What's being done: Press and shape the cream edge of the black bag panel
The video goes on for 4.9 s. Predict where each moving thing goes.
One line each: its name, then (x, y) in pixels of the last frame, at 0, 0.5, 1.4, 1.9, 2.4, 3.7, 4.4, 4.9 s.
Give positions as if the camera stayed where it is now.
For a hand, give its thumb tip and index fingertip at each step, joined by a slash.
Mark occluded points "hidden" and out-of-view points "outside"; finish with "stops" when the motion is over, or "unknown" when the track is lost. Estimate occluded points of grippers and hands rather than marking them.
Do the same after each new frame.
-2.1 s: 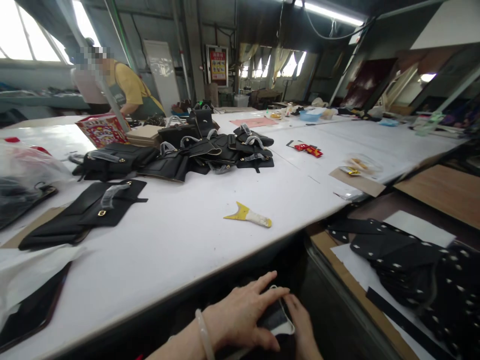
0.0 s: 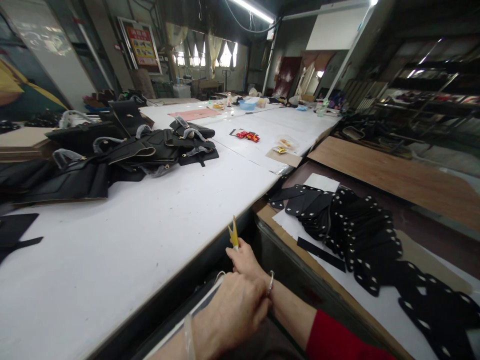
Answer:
black bag panel with cream edge: (184, 330) (179, 342) (190, 342) (193, 326) (190, 336) (193, 331) (197, 328) (197, 322)
yellow forked scraper tool: (235, 241) (238, 247) (243, 296) hidden hidden (246, 318) (231, 309) (218, 314)
left hand: (265, 305)/(262, 308) (259, 297)/(257, 308) (236, 250)/(240, 274) (254, 269)/(241, 307) (231, 311)/(246, 302) (232, 307)/(250, 271) (226, 302)/(249, 264) (234, 295)/(249, 261)
right hand: (226, 242)/(228, 245) (228, 248)/(229, 250) (227, 291)/(227, 312) unknown

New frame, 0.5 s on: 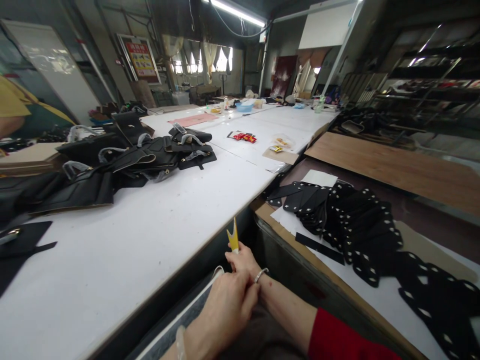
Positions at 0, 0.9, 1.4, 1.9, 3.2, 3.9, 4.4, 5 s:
black bag panel with cream edge: (180, 330) (190, 330) (191, 314) (190, 324) (193, 321) (196, 319) (196, 313) (175, 346)
yellow forked scraper tool: (234, 243) (239, 289) hidden hidden (240, 306) (225, 297) (213, 302) (209, 322)
left hand: (252, 287)/(250, 297) (230, 245)/(235, 268) (247, 261)/(236, 297) (227, 301)/(242, 294) (228, 298)/(247, 265) (223, 293)/(246, 259) (230, 286)/(245, 256) (234, 292)/(235, 252)
right hand: (226, 245)/(227, 247) (227, 286)/(227, 305) unknown

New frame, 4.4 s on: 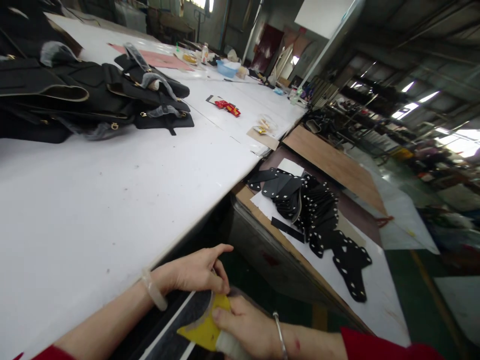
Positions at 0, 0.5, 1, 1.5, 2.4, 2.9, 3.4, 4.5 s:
black bag panel with cream edge: (176, 335) outside outside outside outside (164, 358) outside outside
yellow forked scraper tool: (211, 328) (199, 338) (263, 307) (234, 282) (228, 266) (196, 257) hidden (215, 261)
left hand: (224, 292)/(233, 248) (229, 299)/(223, 245) (223, 321)/(213, 245) (208, 283)/(215, 269) (207, 285)/(209, 284) (206, 284)/(212, 274) (207, 289)/(209, 284) (199, 292)/(202, 260)
right hand: (212, 308)/(207, 329) (199, 312)/outside (252, 320)/(234, 325) (222, 285)/(211, 281) (225, 270)/(209, 280) (182, 265)/(183, 275) unknown

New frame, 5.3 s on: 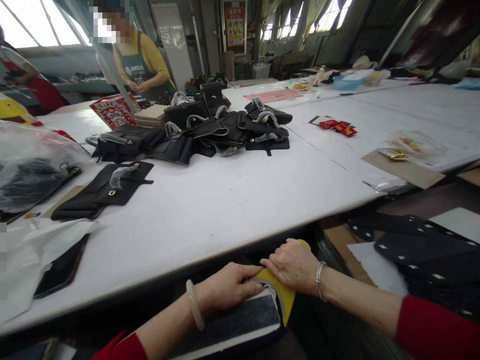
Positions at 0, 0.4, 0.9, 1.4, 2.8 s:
black bag panel with cream edge: (229, 326) (234, 327) (231, 331) (227, 336) (226, 324)
yellow forked scraper tool: (283, 286) (284, 293) (284, 295) (284, 305) (292, 308)
right hand: (262, 260)/(278, 270) (263, 261)/(278, 273) (267, 264)/(280, 277) (270, 271)/(280, 286) (285, 272)/(292, 308)

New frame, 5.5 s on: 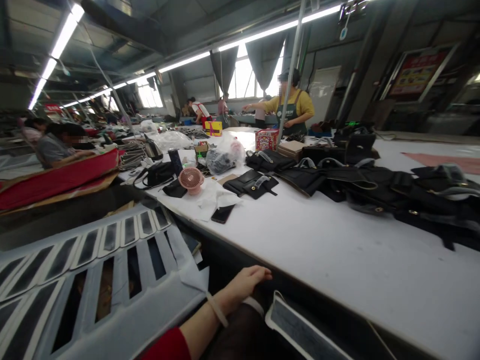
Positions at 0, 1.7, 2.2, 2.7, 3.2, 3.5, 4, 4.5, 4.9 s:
black bag panel with cream edge: hidden hidden outside (317, 347) (307, 329) (301, 326) (299, 327) (301, 330) (305, 331)
yellow forked scraper tool: hidden hidden hidden (310, 311) (291, 297) (283, 289) (283, 289) (286, 295) (291, 304)

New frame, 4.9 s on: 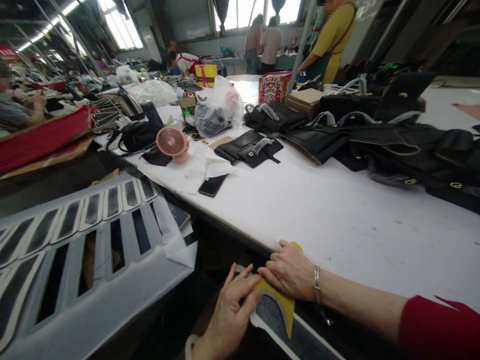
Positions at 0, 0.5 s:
black bag panel with cream edge: (297, 337) (305, 351)
yellow forked scraper tool: (283, 295) (289, 314)
left hand: (262, 295)/(266, 277) (260, 279)/(271, 279)
right hand: (261, 269)/(275, 279) (269, 277)/(283, 295)

